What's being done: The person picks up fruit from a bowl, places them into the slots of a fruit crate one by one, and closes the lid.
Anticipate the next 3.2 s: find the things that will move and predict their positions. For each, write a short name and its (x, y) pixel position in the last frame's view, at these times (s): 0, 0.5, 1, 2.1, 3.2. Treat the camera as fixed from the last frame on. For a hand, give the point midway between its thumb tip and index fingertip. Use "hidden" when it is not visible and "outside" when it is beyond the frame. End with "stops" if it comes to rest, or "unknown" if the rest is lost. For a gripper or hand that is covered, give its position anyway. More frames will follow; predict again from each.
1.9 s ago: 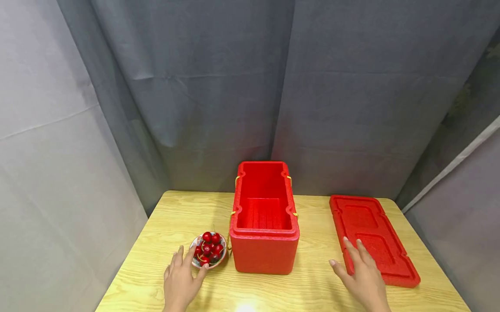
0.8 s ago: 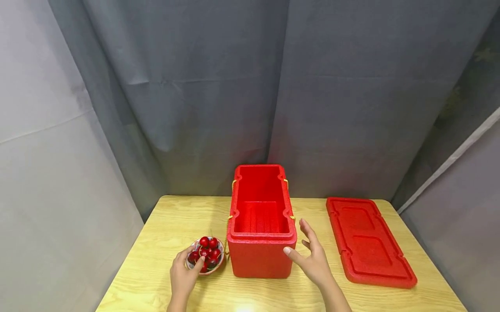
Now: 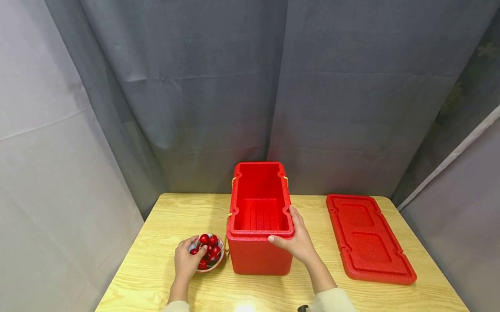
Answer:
red cherry: (204, 239) (203, 239) (200, 237) (207, 228) (235, 190)
left hand: (211, 239) (213, 236) (209, 235) (216, 225) (244, 189)

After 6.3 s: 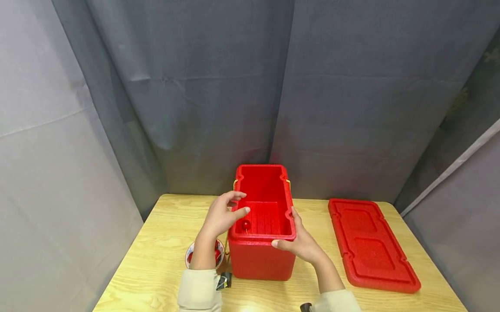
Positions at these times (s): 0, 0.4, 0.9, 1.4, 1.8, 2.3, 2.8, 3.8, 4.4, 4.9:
red cherry: hidden (213, 243) (213, 243) (213, 243) (213, 243) (213, 243) (211, 242) (215, 222) (224, 204) (238, 194)
left hand: (254, 201) (235, 211) (219, 231) (218, 238) (217, 237) (222, 239) (221, 239) (224, 220) (232, 204) (247, 192)

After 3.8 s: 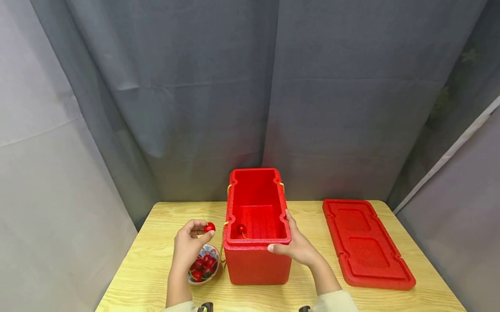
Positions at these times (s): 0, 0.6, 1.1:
red cherry: (209, 228) (218, 210) (232, 199)
left hand: (219, 226) (226, 210) (241, 196)

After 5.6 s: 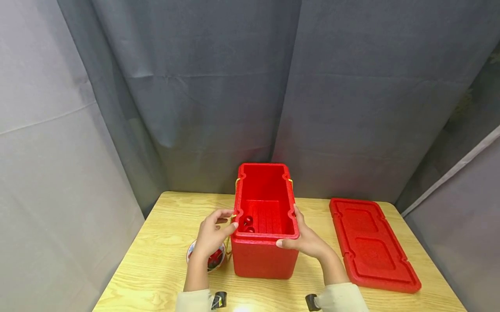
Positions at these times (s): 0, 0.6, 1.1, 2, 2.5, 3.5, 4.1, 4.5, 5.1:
dark red cherry: hidden hidden (196, 255) (196, 255) (196, 255) (194, 254) (196, 246) (199, 239) (204, 226)
left hand: (243, 216) (230, 230) (218, 245) (209, 254) (207, 251) (206, 249) (207, 243) (209, 235) (214, 223)

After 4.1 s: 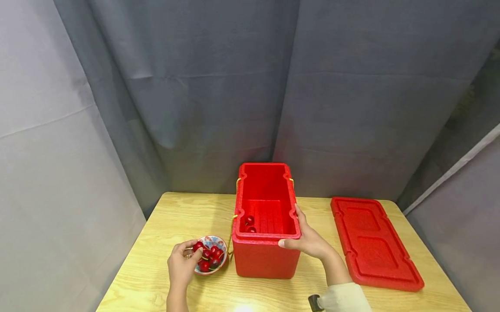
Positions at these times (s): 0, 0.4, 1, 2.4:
dark red cherry: (198, 246) (201, 239) (205, 226) (232, 194)
left hand: (208, 243) (210, 236) (216, 223) (242, 193)

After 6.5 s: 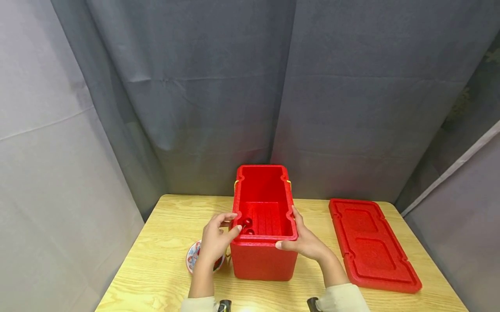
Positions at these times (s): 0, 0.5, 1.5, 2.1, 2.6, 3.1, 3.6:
red cherry: hidden hidden (202, 268) (202, 268) (202, 268) (201, 268) (202, 258)
left hand: (247, 219) (238, 227) (216, 245) (210, 257) (212, 263) (213, 264) (212, 253)

